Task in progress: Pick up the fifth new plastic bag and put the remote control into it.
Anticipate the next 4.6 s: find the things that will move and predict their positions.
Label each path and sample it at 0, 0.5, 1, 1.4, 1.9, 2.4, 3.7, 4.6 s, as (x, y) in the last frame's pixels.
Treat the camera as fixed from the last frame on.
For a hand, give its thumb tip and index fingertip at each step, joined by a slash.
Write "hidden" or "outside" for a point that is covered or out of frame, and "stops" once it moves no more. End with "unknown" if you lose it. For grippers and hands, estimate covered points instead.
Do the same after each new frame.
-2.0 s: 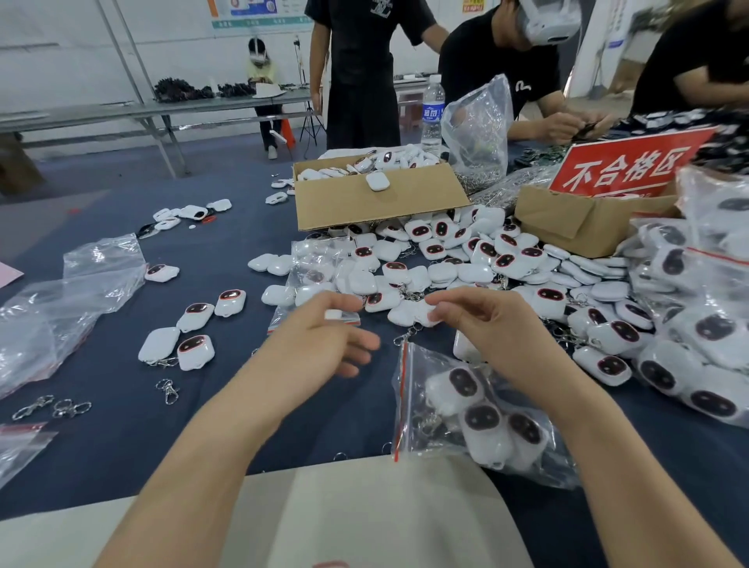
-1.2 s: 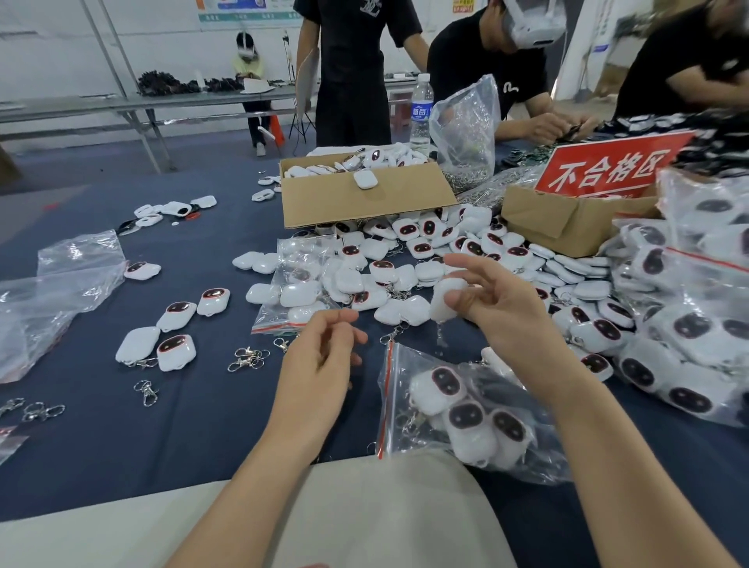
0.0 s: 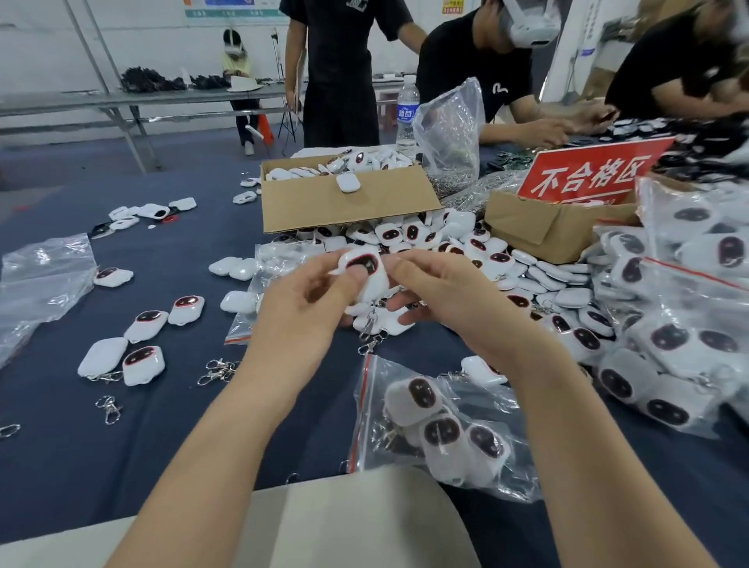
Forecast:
white keychain remote control: (363, 272) (364, 268) (362, 273) (365, 273) (338, 355) (387, 427) (408, 432) (408, 432)
white keychain remote control: hidden hidden hidden hidden hidden (455, 300) (437, 301) (377, 265)
left hand: (354, 264)/(362, 253) (360, 262)/(380, 245) (373, 278)/(382, 245) (370, 278)/(362, 239) (336, 341)/(358, 339) (373, 398)/(389, 407) (321, 316)/(317, 299) (376, 260)/(395, 264)
right hand: (388, 259)/(372, 268) (374, 260)/(367, 267) (374, 263)/(370, 273) (376, 264)/(371, 273) (383, 317)/(380, 323) (377, 357)/(378, 368) (436, 310)/(425, 295) (388, 252)/(366, 255)

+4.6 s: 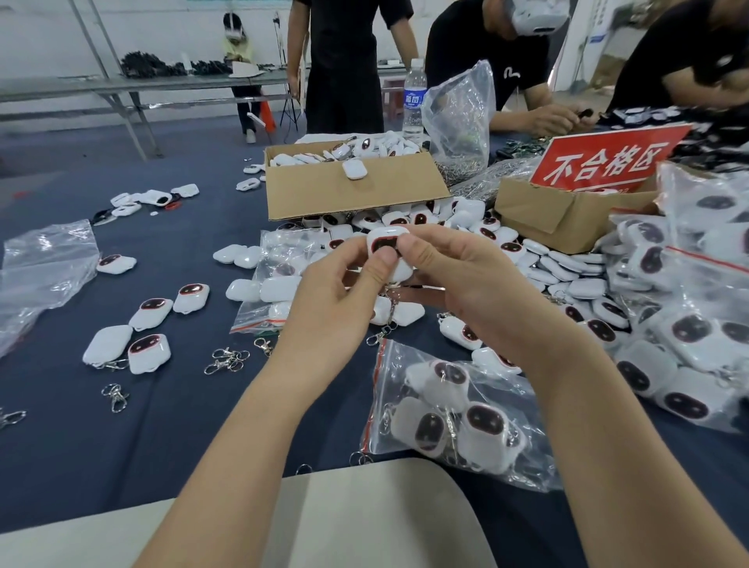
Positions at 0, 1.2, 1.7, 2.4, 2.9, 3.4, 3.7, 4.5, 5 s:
white keychain remote control: (390, 251) (391, 252) (383, 275) (340, 362) (409, 361) (452, 361) hidden hidden hidden
white keychain remote control: (461, 333) (461, 333) hidden hidden hidden hidden (458, 321) (378, 286) (389, 279)
left hand: (388, 246)/(406, 251) (381, 247)/(404, 248) (386, 288)/(398, 273) (335, 356)/(344, 351) (391, 364)/(406, 367) (347, 316)/(378, 311) (335, 298)/(363, 296) (359, 270)/(382, 267) (380, 277)/(391, 260)
right hand: (400, 239)/(377, 241) (403, 236)/(378, 239) (392, 265)/(370, 274) (390, 317)/(379, 318) (385, 336)/(383, 341) (410, 297)/(402, 301) (436, 332)/(437, 300) (401, 274)/(374, 239) (399, 274)/(386, 268)

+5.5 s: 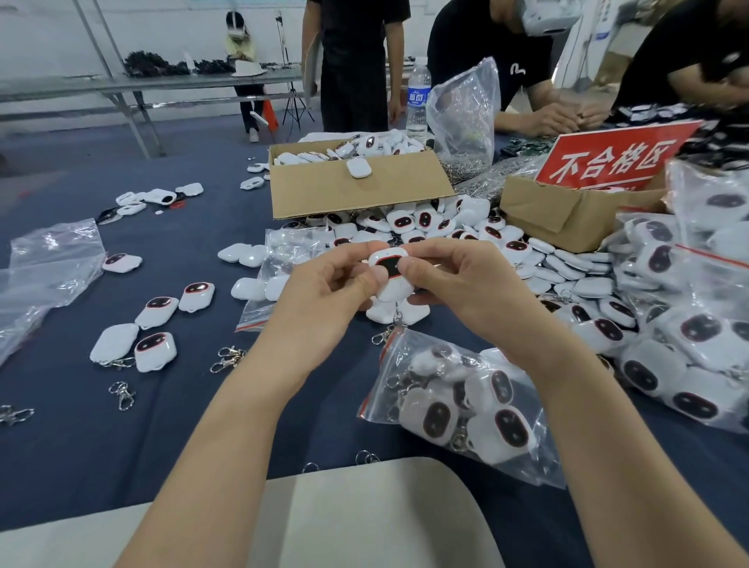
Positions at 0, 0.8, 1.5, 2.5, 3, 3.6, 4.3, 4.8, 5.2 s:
white keychain remote control: (391, 273) (389, 274) (367, 366) (442, 378) stops
white keychain remote control: hidden hidden hidden hidden (462, 305) (438, 276) (387, 269) (385, 277) (388, 267)
left hand: (380, 273)/(391, 249) (393, 287)/(405, 249) (360, 356)/(368, 354) (348, 310)/(370, 299) (360, 315)/(378, 312) (365, 306)/(383, 304) (376, 265)/(387, 258) (374, 270)/(386, 266) (388, 274)/(393, 258)
right hand: (399, 263)/(390, 258) (400, 266)/(390, 262) (394, 324)/(389, 319) (437, 291)/(438, 272) (447, 319)/(446, 287) (432, 285)/(431, 256) (399, 274)/(388, 278) (395, 271)/(383, 282) (397, 251)/(386, 267)

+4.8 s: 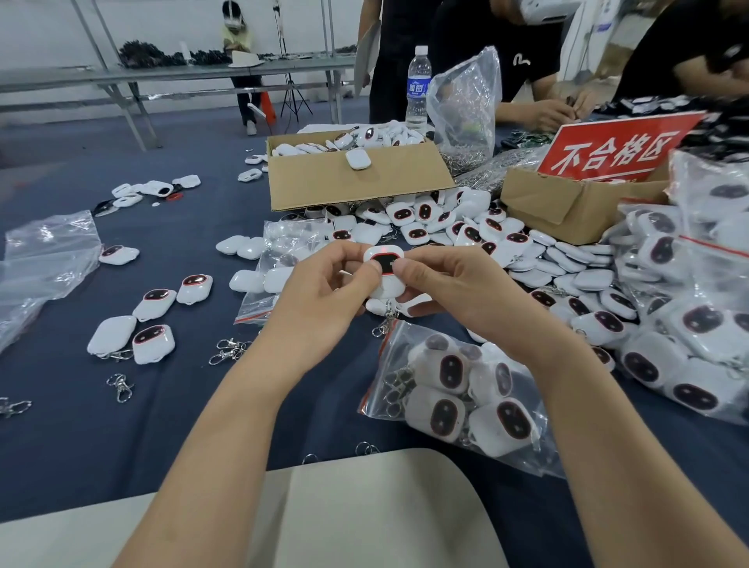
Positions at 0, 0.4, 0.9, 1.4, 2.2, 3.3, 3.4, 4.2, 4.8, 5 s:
white keychain remote control: (385, 268) (389, 258) (386, 258) (384, 259) (380, 364) hidden hidden hidden hidden hidden
white keychain remote control: hidden hidden hidden hidden hidden hidden (480, 320) (396, 257) (387, 260) (385, 260)
left hand: (374, 261)/(386, 257) (388, 265)/(394, 249) (390, 265)/(394, 245) (388, 265)/(394, 241) (380, 345)/(378, 347) (356, 322)/(382, 336) (349, 316)/(374, 329) (388, 252)/(398, 265) (379, 252)/(391, 259) (389, 273)/(398, 255)
right hand: (395, 262)/(383, 273) (398, 242)/(386, 258) (396, 246)/(384, 260) (393, 248)/(383, 263) (397, 320)/(391, 323) (447, 317)/(452, 291) (453, 335)/(457, 294) (406, 253)/(399, 247) (397, 248)/(393, 244) (398, 248)/(390, 243)

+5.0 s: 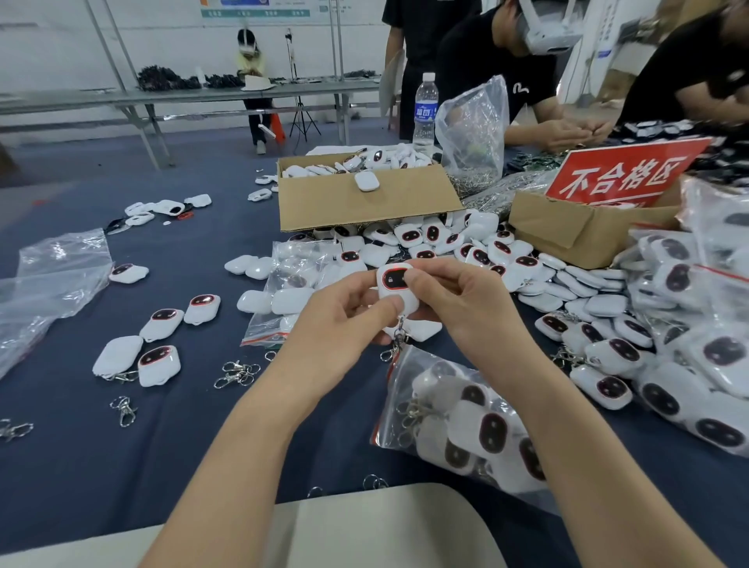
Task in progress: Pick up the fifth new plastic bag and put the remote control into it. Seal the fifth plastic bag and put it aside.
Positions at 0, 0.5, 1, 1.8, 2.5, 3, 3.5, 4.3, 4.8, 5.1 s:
clear zip bag with red seal: (470, 425) (470, 425) (470, 425) (485, 432) (507, 425) (560, 352) outside outside outside outside
white keychain remote control: (477, 429) (477, 429) (477, 429) (477, 429) (494, 427) hidden hidden hidden hidden hidden
white keychain remote control: (397, 287) (389, 289) (372, 308) (400, 377) (447, 367) (484, 320) hidden hidden hidden hidden
left hand: (399, 298)/(408, 280) (395, 302)/(396, 279) (379, 316)/(379, 302) (390, 379)/(393, 373) (415, 353)/(424, 346) (475, 353)/(482, 269) (397, 393)/(437, 437) (279, 445)/(301, 474) (393, 440)/(388, 421) (387, 426)/(376, 454)
right hand: (408, 272)/(400, 267) (400, 282)/(395, 273) (379, 321)/(376, 301) (409, 340)/(420, 368) (430, 323)/(431, 343) (530, 206)/(513, 234) (446, 318)/(434, 350) (486, 391)/(452, 409) (442, 384)/(421, 416) (411, 391)/(387, 412)

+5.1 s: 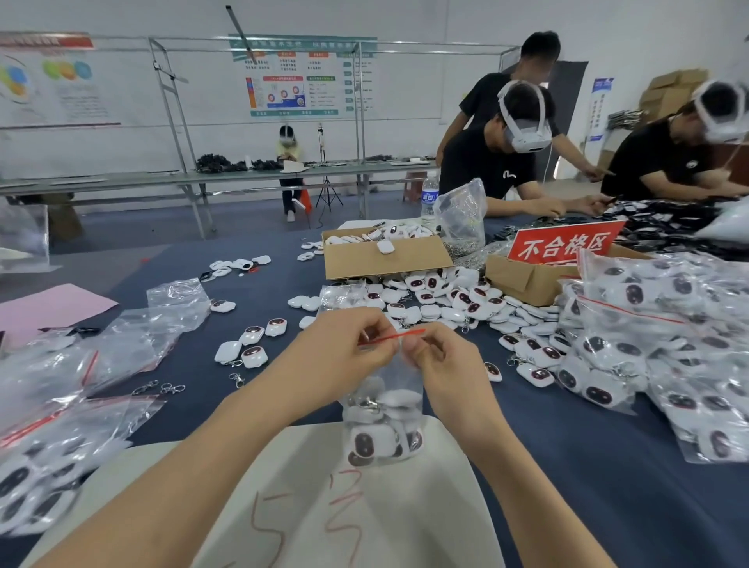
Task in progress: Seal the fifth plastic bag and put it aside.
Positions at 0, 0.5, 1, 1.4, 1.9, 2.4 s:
clear zip bag with red seal: (385, 401) (385, 403) (388, 397) (386, 396) (386, 394) (436, 364)
left hand: (396, 341)/(392, 349) (397, 339)/(395, 344) (341, 354)/(334, 365) (327, 345)/(332, 358) (343, 335)/(358, 353) (435, 374)/(432, 371)
right hand: (407, 337)/(397, 342) (411, 331)/(414, 348) (424, 327)/(424, 344) (431, 330)/(420, 338) (406, 333)/(399, 350) (466, 325)/(458, 333)

